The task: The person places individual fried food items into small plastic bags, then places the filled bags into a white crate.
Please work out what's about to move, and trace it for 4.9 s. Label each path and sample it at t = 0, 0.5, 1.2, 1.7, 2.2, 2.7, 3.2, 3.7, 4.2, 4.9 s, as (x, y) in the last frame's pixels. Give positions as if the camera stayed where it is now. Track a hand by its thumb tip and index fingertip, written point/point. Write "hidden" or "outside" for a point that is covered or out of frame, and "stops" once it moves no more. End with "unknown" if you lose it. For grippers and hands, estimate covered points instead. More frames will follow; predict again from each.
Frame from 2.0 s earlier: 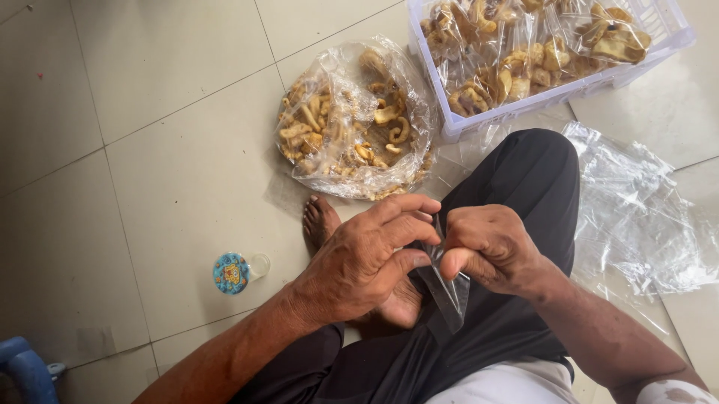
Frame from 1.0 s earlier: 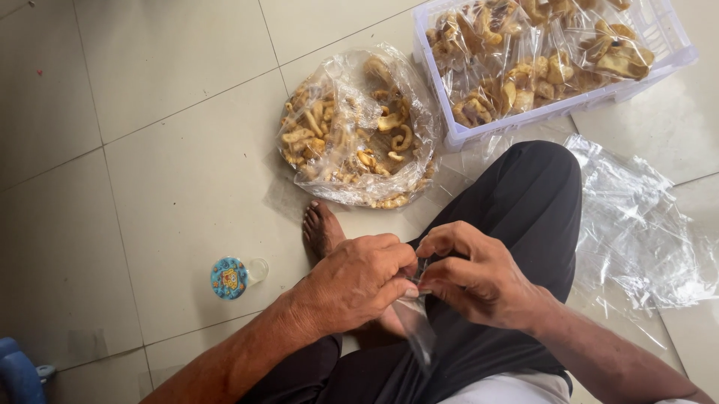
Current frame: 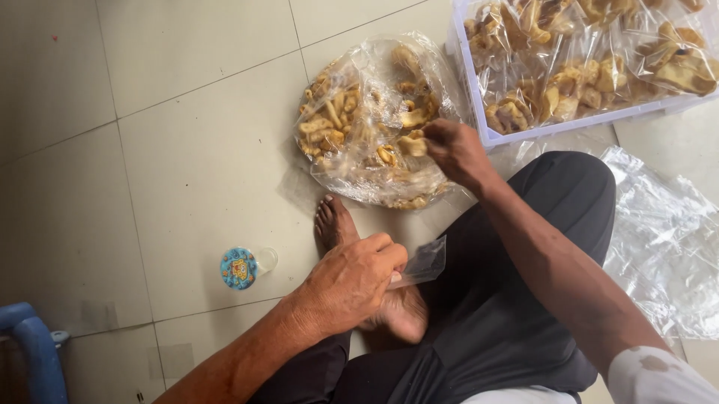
small clear plastic bag: (420, 264) (422, 258) (420, 269) (419, 270) (416, 268) (418, 267) (415, 264) (409, 248) (406, 252) (397, 261)
curved flat fried piece: hidden hidden hidden hidden hidden hidden (414, 146) (436, 175) (416, 232) (406, 251)
small pale fried curl: hidden hidden hidden hidden (419, 141) (394, 176) stops
left hand: (392, 271)/(389, 276) (390, 272)/(394, 274) (398, 282)/(392, 282) (393, 281)/(391, 284) (392, 274)/(392, 277) (391, 274)/(393, 279) (388, 270)/(391, 274) (381, 256)/(395, 261) (382, 258)/(392, 263) (387, 253)/(393, 253)
right hand: (420, 140)/(422, 142) (432, 158)/(442, 144) (437, 167)/(439, 173) (412, 171)/(418, 174) (421, 152)/(414, 141) (437, 169)/(436, 170) (416, 163)/(417, 153) (439, 173)/(440, 167) (432, 226)/(431, 218) (421, 247)/(417, 238)

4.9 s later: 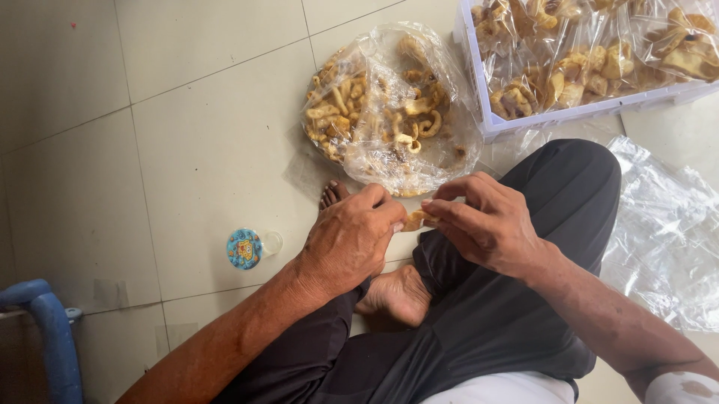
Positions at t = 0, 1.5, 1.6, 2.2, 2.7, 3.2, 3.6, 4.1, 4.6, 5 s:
small clear plastic bag: (404, 230) (409, 234) (407, 237) (409, 239) (408, 228) (403, 212) (399, 224) (396, 231) (401, 240) (401, 246)
curved flat fried piece: (413, 220) (417, 230) (414, 237) (409, 263) (406, 261) (407, 213) (392, 235) (388, 244) (389, 256) (388, 247)
left hand: (395, 222)/(401, 223) (416, 236)/(416, 184) (417, 237)/(418, 182) (420, 245)/(424, 194) (409, 237)/(409, 191) (385, 228)/(387, 227) (385, 234)/(382, 237) (387, 241)/(379, 243) (382, 246)/(381, 250) (382, 254)/(379, 257)
right hand: (429, 216)/(426, 207) (431, 214)/(434, 210) (429, 213)/(429, 214) (425, 218)/(427, 217) (426, 208)/(430, 206) (416, 243)/(422, 213) (429, 149)/(434, 148) (437, 139)/(447, 137) (448, 146)/(450, 148) (451, 158)/(454, 164)

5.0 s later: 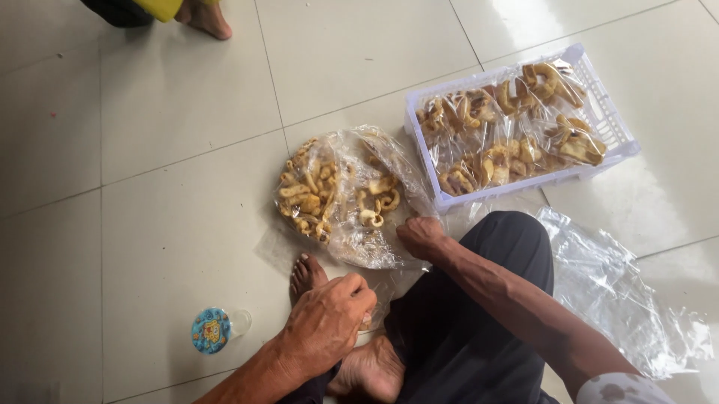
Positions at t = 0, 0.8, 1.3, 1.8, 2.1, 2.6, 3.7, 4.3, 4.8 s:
small clear plastic bag: (379, 303) (367, 272) (370, 278) (366, 287) (365, 286) (367, 283) (373, 250) (366, 253) (368, 255)
curved flat fried piece: (368, 304) (365, 287) (364, 292) (361, 301) (363, 301) hidden (349, 262) (336, 266) (337, 265)
knobbly twisted fried piece: hidden (415, 232) (390, 255) (382, 258) (382, 262) hidden (387, 254) (375, 261) (376, 257)
left hand: (362, 312)/(359, 314) (352, 282)/(355, 286) (358, 274)/(362, 284) (355, 271)/(362, 276) (355, 272)/(363, 278) (364, 276)/(372, 281) (347, 252)/(332, 224) (340, 245)/(326, 214) (360, 269)/(331, 202)
right hand: (414, 234)/(416, 240) (419, 236)/(416, 216) (388, 267)/(393, 245) (381, 269)/(383, 242) (383, 268)/(385, 246) (377, 281)/(376, 271) (406, 250)/(416, 242) (390, 264)/(401, 258) (389, 261)/(402, 238)

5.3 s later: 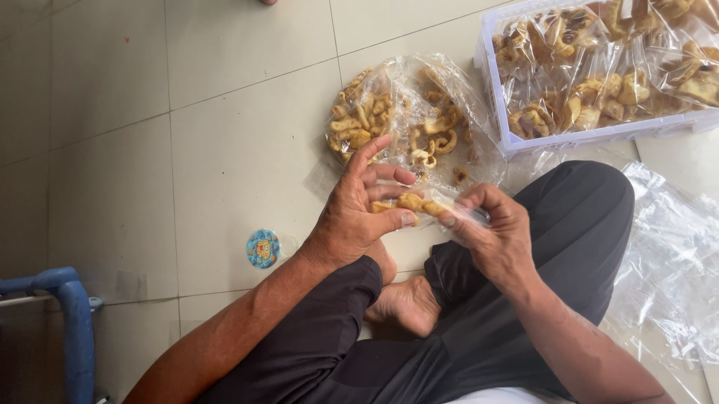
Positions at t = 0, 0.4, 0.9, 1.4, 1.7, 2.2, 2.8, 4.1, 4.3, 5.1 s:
small clear plastic bag: (425, 205) (427, 210) (428, 210) (434, 215) (436, 215) (435, 212) (436, 211) (431, 275) (434, 282) (417, 265)
curved flat fried piece: (382, 206) (380, 209) (394, 190) (398, 196) (397, 199) (400, 193) (401, 192) (393, 259) (390, 268) (374, 269)
knobbly twisted fried piece: (422, 204) (417, 207) (425, 205) (431, 208) (427, 195) (427, 191) (428, 187) (411, 264) (409, 270) (390, 258)
left hand: (412, 217)/(384, 137) (414, 222)/(390, 142) (405, 203)/(388, 151) (409, 206)/(396, 159) (413, 215)/(401, 163) (401, 209)/(396, 163) (401, 204)/(400, 167) (405, 288)/(422, 228) (408, 293)/(418, 265) (390, 281)/(398, 264)
right hand: (438, 217)/(458, 218) (442, 216)/(446, 208) (429, 223)/(434, 206) (429, 236)/(443, 204) (438, 219)/(443, 218) (445, 216)/(443, 213) (441, 209)/(443, 200) (433, 257)/(434, 262) (430, 265)/(429, 267) (446, 198)/(445, 196)

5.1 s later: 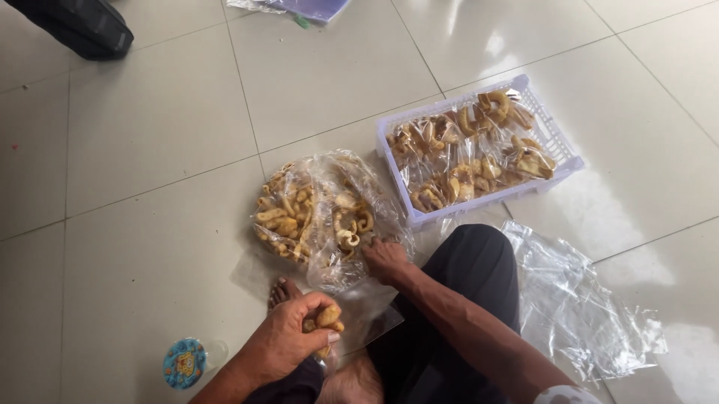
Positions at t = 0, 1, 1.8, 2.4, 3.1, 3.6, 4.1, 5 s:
small clear plastic bag: (354, 318) (318, 258) (314, 256) (313, 252) (308, 255) (310, 257) (309, 248) (314, 240)
curved flat fried piece: (316, 329) (297, 279) (303, 272) (301, 272) (297, 276) (298, 277) (297, 269) (294, 269)
knobbly twisted fried piece: (329, 315) (296, 263) (300, 258) (299, 258) (297, 262) (298, 263) (296, 256) (298, 256)
left hand: (332, 338)/(337, 320) (316, 276)/(309, 262) (315, 272)/(314, 259) (313, 272)/(312, 258) (310, 275)/(309, 262) (310, 276)/(310, 263) (310, 269)/(307, 256) (314, 267)/(307, 256)
right hand: (373, 258)/(372, 256) (358, 247)/(353, 234) (348, 197)/(342, 198) (334, 214)/(343, 200) (314, 219)/(318, 229) (334, 209)/(338, 211) (342, 219)/(340, 219) (366, 189)/(369, 173)

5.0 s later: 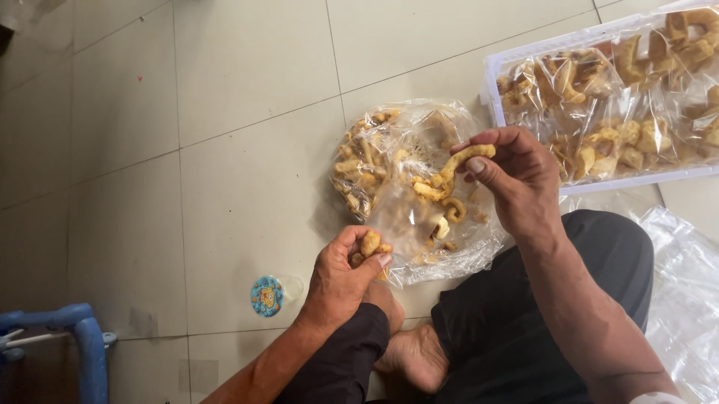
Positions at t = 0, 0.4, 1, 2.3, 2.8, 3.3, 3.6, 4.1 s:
small clear plastic bag: (391, 224) (393, 228) (395, 231) (390, 240) (398, 229) (389, 228) (382, 235) (381, 240)
curved flat fried piece: (365, 258) (365, 263) (364, 260) (366, 267) (378, 247) (363, 242) (353, 244) (349, 247)
knobbly twisted fried piece: (371, 242) (372, 249) (372, 246) (377, 252) (383, 223) (368, 220) (365, 223) (364, 229)
long thin fried strip: (463, 158) (447, 190) (427, 215) (405, 258) (415, 241) (397, 245) (382, 248) (377, 250)
left hand: (389, 260)/(382, 242) (387, 265)/(382, 244) (388, 263)/(381, 243) (385, 272)/(381, 249) (378, 274)/(376, 238) (373, 251)/(375, 229) (383, 264)/(381, 227) (377, 258)/(369, 227)
right hand: (468, 164)/(475, 139) (445, 198)/(451, 180) (434, 216)/(433, 205) (411, 262)/(415, 244) (421, 222)/(432, 219) (415, 247)/(421, 226) (409, 240)/(410, 234) (424, 253)/(406, 250)

